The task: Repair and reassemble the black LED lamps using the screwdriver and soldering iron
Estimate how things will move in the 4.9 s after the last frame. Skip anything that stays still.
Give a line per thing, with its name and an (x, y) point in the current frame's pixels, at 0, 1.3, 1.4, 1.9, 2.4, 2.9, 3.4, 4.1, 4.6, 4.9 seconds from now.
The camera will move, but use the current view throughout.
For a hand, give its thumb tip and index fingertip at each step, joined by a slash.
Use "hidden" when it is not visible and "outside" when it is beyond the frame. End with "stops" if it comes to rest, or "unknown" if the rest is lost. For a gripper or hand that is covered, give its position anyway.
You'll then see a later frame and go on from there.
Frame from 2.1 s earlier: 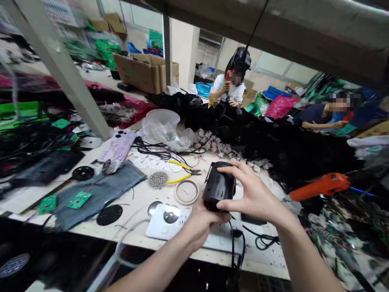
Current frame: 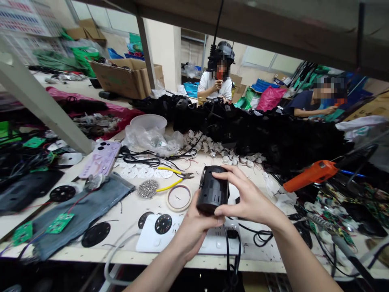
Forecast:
black LED lamp body with power cord: (205, 198) (206, 202) (206, 202) (206, 201) (206, 198) (208, 200) (210, 207) (214, 210) stops
black curved lamp cover: (215, 190) (214, 193) (214, 193) (214, 192) (215, 188) (218, 191) (220, 197) (225, 200) stops
left hand: (223, 223)/(212, 189) (223, 227)/(211, 189) (224, 227)/(210, 188) (223, 226)/(210, 187) (223, 223)/(210, 186) (227, 226)/(214, 189) (231, 233)/(216, 193) (235, 236)/(217, 192) stops
right hand: (216, 210)/(213, 177) (221, 209)/(216, 180) (222, 210)/(216, 181) (221, 208)/(216, 179) (221, 206)/(218, 177) (222, 209)/(219, 179) (227, 219)/(223, 187) (236, 221)/(227, 190) (235, 222)/(227, 190) (233, 221)/(227, 189)

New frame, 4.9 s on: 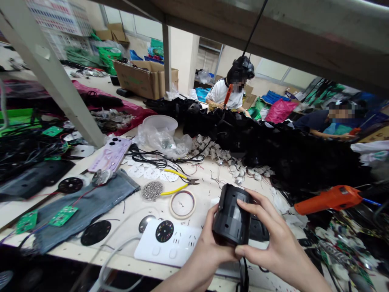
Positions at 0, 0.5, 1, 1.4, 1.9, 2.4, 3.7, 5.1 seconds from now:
black LED lamp body with power cord: (221, 224) (222, 225) (225, 217) (229, 215) (227, 215) (221, 215) (221, 218) (220, 225)
black curved lamp cover: (233, 215) (233, 214) (247, 202) (259, 191) (268, 190) (237, 210) (233, 213) (232, 217)
left hand: (243, 260)/(226, 204) (245, 259)/(226, 205) (242, 250)/(227, 207) (243, 247)/(230, 207) (241, 243)/(232, 214) (241, 248)/(228, 212) (239, 253)/(231, 214) (241, 269)/(223, 211)
right hand: (241, 240)/(238, 204) (240, 239)/(238, 204) (250, 220)/(253, 188) (261, 206)/(268, 180) (269, 202)/(276, 179) (242, 229)/(242, 193) (232, 234)/(233, 198) (235, 248)/(236, 206)

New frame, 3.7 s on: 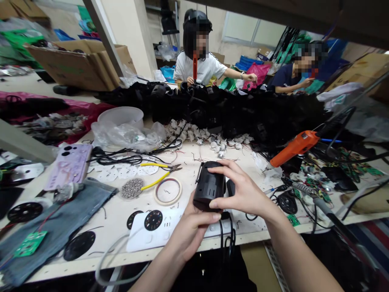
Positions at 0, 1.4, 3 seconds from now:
black LED lamp body with power cord: (201, 193) (201, 199) (198, 207)
black curved lamp cover: (210, 185) (210, 189) (210, 201)
left hand: (219, 217)/(211, 187) (222, 228)/(204, 186) (205, 223)/(208, 192)
right hand: (211, 203)/(208, 172) (217, 213)/(212, 179) (221, 226)/(210, 192)

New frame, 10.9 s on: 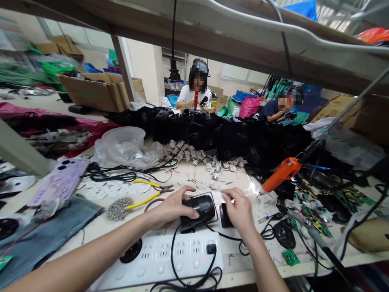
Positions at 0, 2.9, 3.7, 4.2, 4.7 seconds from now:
black LED lamp body with power cord: (198, 216) (200, 213) (200, 214) (198, 212) (191, 211)
black curved lamp cover: (198, 207) (199, 205) (199, 209) (197, 206) (190, 207)
orange electric screwdriver: (281, 174) (233, 211) (229, 184) (237, 180) hidden
left hand: (196, 214)/(197, 192) (198, 224)/(205, 198) (199, 227)/(208, 199) (198, 225)/(196, 201) (199, 219)/(202, 194)
right hand: (229, 193)/(224, 194) (267, 222)/(219, 200) (254, 195)/(214, 177) (247, 184)/(208, 173) unknown

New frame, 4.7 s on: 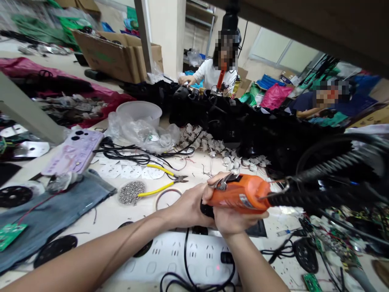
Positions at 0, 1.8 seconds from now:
black LED lamp body with power cord: (208, 212) (219, 217)
black curved lamp cover: (207, 207) (219, 208)

